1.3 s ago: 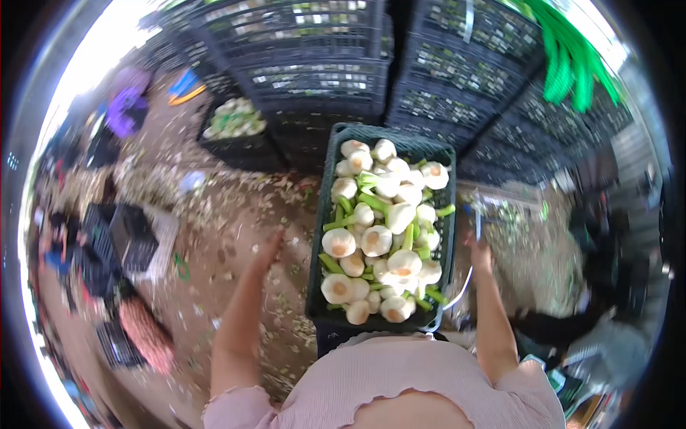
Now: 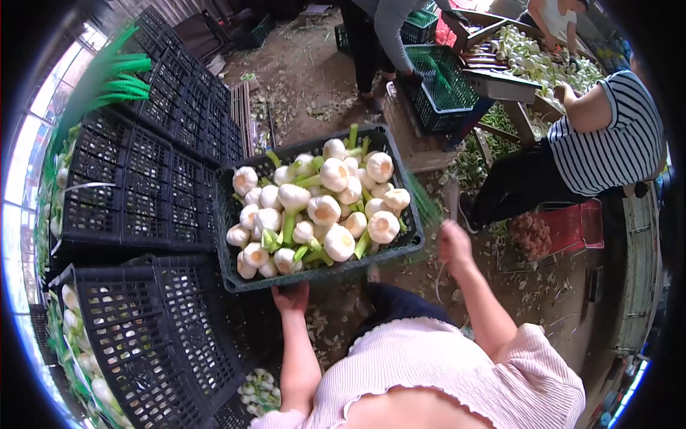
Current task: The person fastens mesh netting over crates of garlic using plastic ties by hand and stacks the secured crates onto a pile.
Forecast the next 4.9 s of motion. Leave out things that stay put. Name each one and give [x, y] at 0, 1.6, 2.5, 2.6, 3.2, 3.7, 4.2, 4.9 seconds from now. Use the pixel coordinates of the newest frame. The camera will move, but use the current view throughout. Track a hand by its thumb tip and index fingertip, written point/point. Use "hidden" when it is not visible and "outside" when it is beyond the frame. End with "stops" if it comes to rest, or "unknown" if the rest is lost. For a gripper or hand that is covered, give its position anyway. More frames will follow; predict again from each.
green mesh net: [327, 209] [333, 173] [295, 199] [290, 196] [302, 207] [262, 236] [290, 195] [285, 206]
white plastic tie: [439, 277] [377, 82] [359, 109] [367, 104] [412, 189] [392, 190] [443, 147] [399, 206]
left hand: [272, 278]/[287, 268] [174, 172]/[176, 166] [214, 158]/[215, 160] [209, 156]/[209, 160] [229, 277]/[233, 274] [177, 304]/[183, 310] [169, 216]/[174, 192] [212, 190]/[227, 175]
right hand: [447, 222]/[448, 236] [395, 105]/[397, 108] [370, 126]/[376, 134] [380, 123]/[385, 131] [404, 220]/[414, 202] [385, 241]/[396, 197] [411, 167]/[444, 128] [402, 141]/[397, 147]

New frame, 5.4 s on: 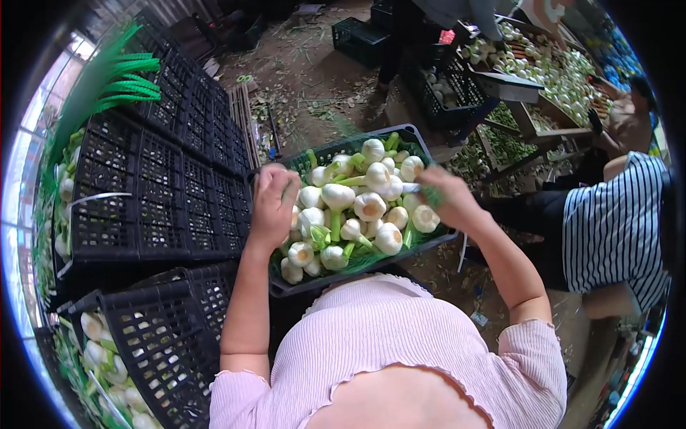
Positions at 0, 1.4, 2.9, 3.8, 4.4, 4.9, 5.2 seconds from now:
green mesh net: [356, 214] [360, 201] [314, 167] [391, 189] [396, 227] [373, 203] [380, 165]
white plastic tie: [416, 189] [364, 170] [430, 172] [419, 160] [408, 148] [402, 198] [382, 199]
left hand: [297, 181]/[295, 180] [361, 193]/[357, 188] [344, 176]/[358, 182] [392, 208]/[386, 210] [379, 217]/[385, 212] [385, 198]/[387, 196] [392, 184]/[379, 200]
right hand: [421, 195]/[418, 185] [386, 206]/[386, 148] [341, 193]/[348, 179] [315, 233]/[314, 244] [379, 205]/[363, 194] [431, 214]/[434, 213] [366, 289]/[371, 286]

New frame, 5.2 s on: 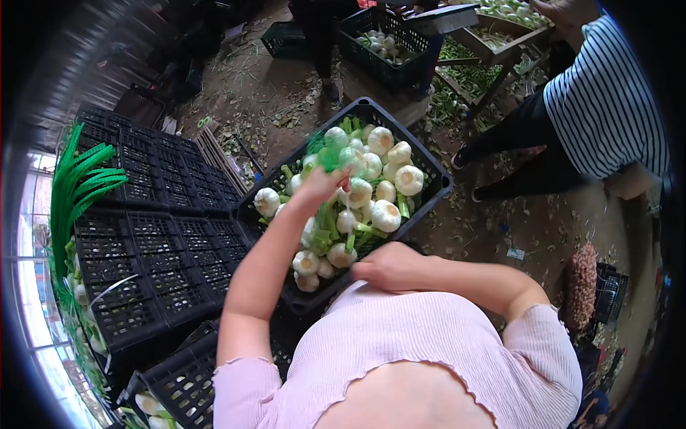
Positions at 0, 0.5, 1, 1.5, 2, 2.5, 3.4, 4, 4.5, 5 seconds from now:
green mesh net: [330, 152] [375, 193] [362, 213] [354, 175] [357, 206] [372, 181] [364, 184] [385, 204] [387, 201] [375, 185]
white plastic tie: [347, 184] [306, 148] [307, 148] [307, 148] [308, 148] hidden hidden [265, 142] [283, 154] [301, 167]
left hand: [350, 166]/[345, 187] [352, 196]/[354, 194] [353, 199]/[354, 192] [361, 193]/[359, 188] [340, 194]/[343, 192] [354, 184]/[353, 182] [350, 178]/[332, 176] [364, 195]/[357, 195] [356, 193]/[348, 190] [360, 187]/[350, 190]
right hand: [364, 280]/[368, 275] [299, 268]/[282, 260] [353, 155]/[354, 150] [309, 236]/[307, 228] [324, 287]/[310, 282] [345, 169]/[337, 169] [306, 156]/[302, 162] [299, 143]/[296, 145] [340, 175]/[335, 179] [318, 166]/[313, 166]

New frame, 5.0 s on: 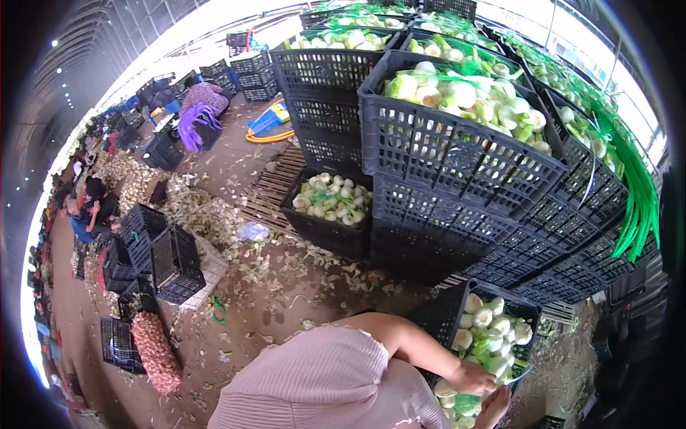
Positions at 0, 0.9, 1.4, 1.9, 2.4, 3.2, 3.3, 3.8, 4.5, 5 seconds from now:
black plastic crate of garlic: [485, 349] [485, 349] [485, 349] [485, 349] [485, 349] [485, 349] [485, 349] [485, 349] [484, 369] [448, 352]
green mesh net: [467, 403] [462, 404] [467, 399] [464, 385] [476, 385] [483, 383] [481, 383] [478, 389] [328, 174] [328, 174]
white plastic tie: [517, 378] [520, 355] [524, 376] [525, 375] [510, 415] [473, 408] [473, 410] [490, 386] [356, 398] [356, 398]
left hand: [478, 396]/[482, 389] [452, 401]/[463, 400] [487, 392]/[497, 388] [485, 393]/[486, 388] [494, 386]/[494, 386] [505, 382]/[506, 379] [503, 382]/[503, 378] [487, 380]/[485, 375] [517, 307]/[518, 296] [439, 287]/[438, 278]
right hand: [508, 387]/[507, 382] [513, 373]/[504, 382] [517, 384]/[508, 388] [516, 384]/[509, 387] [498, 403]/[493, 398] [500, 390]/[498, 389] [500, 390]/[499, 390] [490, 402]/[499, 403] outside outside

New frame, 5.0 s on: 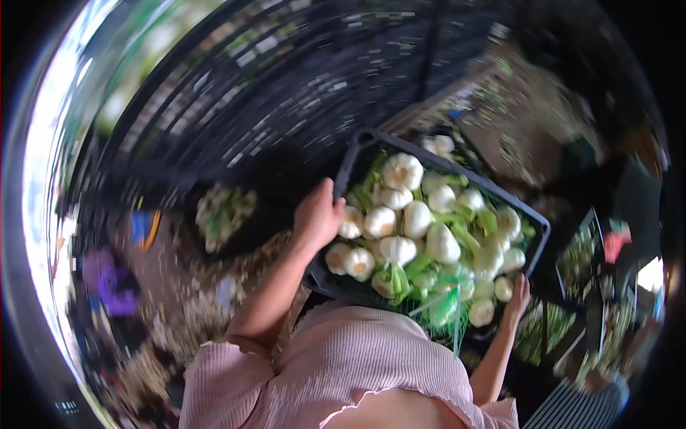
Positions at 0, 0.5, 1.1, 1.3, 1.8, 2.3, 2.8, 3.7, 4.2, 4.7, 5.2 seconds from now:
black plastic crate of garlic: [427, 238] [269, 287] [164, 223] [178, 206] [185, 216] stops
white plastic tie: outside outside outside outside outside outside outside outside outside outside [543, 175]
green mesh net: hidden [446, 206] [446, 206] [446, 206] [446, 206] [446, 206] [453, 202] [456, 151] [465, 171] stops
left hand: [340, 204]/[329, 198] [216, 302]/[212, 300] [150, 252]/[149, 251] [163, 233]/[162, 234] [196, 278]/[201, 280] [313, 197]/[314, 198] [425, 133]/[423, 148] [408, 149]/[407, 125] [376, 174]/[375, 177] outside [469, 215]/[467, 212]
right hand: [521, 278]/[515, 276] [365, 245]/[377, 244] [202, 178]/[210, 174] [203, 166]/[219, 160] [295, 289]/[299, 288] [422, 313]/[421, 315] [507, 236]/[495, 236] [499, 268]/[503, 270] [454, 297]/[460, 292] [514, 234]/[526, 224] [522, 167]/[516, 164]

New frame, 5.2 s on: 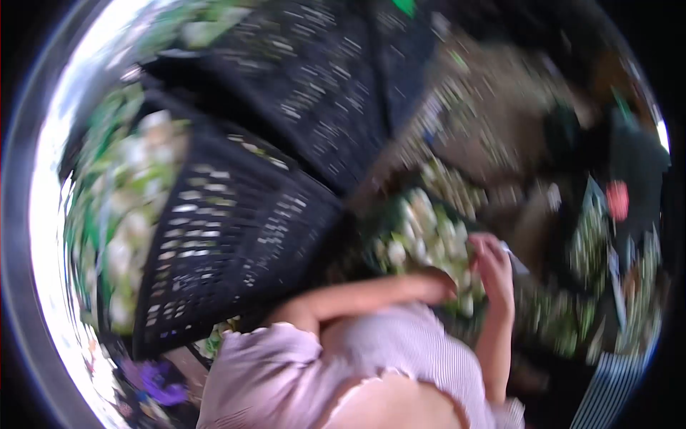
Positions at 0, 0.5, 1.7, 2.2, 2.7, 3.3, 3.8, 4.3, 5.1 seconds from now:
white plastic tie: [506, 255] [515, 312] [416, 302] [452, 294] [489, 297] [427, 286] [485, 232] [454, 281] [461, 271]
green mesh net: [427, 252] [440, 258] [434, 270] [444, 263] [440, 259] [435, 263] [441, 258] [445, 266] [444, 263]
garlic bulb with green stem: [424, 286] [424, 286] [424, 286] [424, 286] [424, 286] [424, 286] [414, 278] [408, 282] [402, 266]
left hand: [446, 295]/[445, 290] [381, 239]/[367, 229] [396, 280]/[393, 279] [411, 259]/[410, 256] [388, 265]/[412, 236] [412, 274]/[414, 272] [425, 260]/[430, 260] [403, 288]/[426, 275] [408, 267]/[418, 265]
right hand: [484, 247]/[479, 238] [492, 322]/[504, 318] [433, 308]/[435, 304] [466, 313]/[474, 301] [456, 297]/[458, 275] [431, 311]/[438, 291] [469, 264]/[466, 262] [455, 303]/[463, 294] [466, 294]/[471, 289]

